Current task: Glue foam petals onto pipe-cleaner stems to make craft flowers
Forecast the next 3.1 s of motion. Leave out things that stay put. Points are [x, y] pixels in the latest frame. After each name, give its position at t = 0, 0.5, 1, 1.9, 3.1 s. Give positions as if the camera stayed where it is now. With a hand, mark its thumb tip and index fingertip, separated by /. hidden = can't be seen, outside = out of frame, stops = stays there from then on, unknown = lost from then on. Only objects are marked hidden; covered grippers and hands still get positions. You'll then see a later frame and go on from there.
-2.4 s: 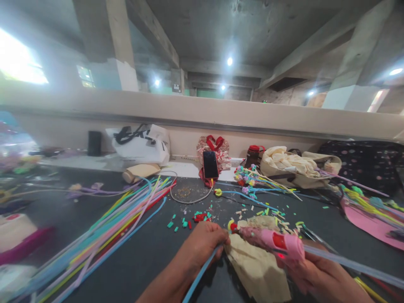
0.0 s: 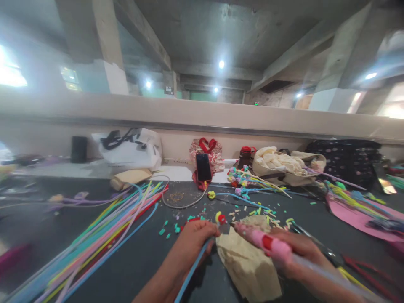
pink hot glue gun: [268, 245] [250, 263] [255, 271] stops
blue pipe-cleaner stem with red and yellow flower: [202, 252] [210, 244] [213, 248] [213, 252] [216, 259]
left hand: [216, 228]/[216, 237] [222, 225]/[220, 233] [224, 229]/[222, 239] [225, 228]/[224, 240] [229, 234]/[223, 244]
right hand: [272, 259]/[266, 260] [263, 288]/[256, 267] [312, 226]/[303, 228] [278, 211]/[276, 214] [233, 243]/[231, 243]

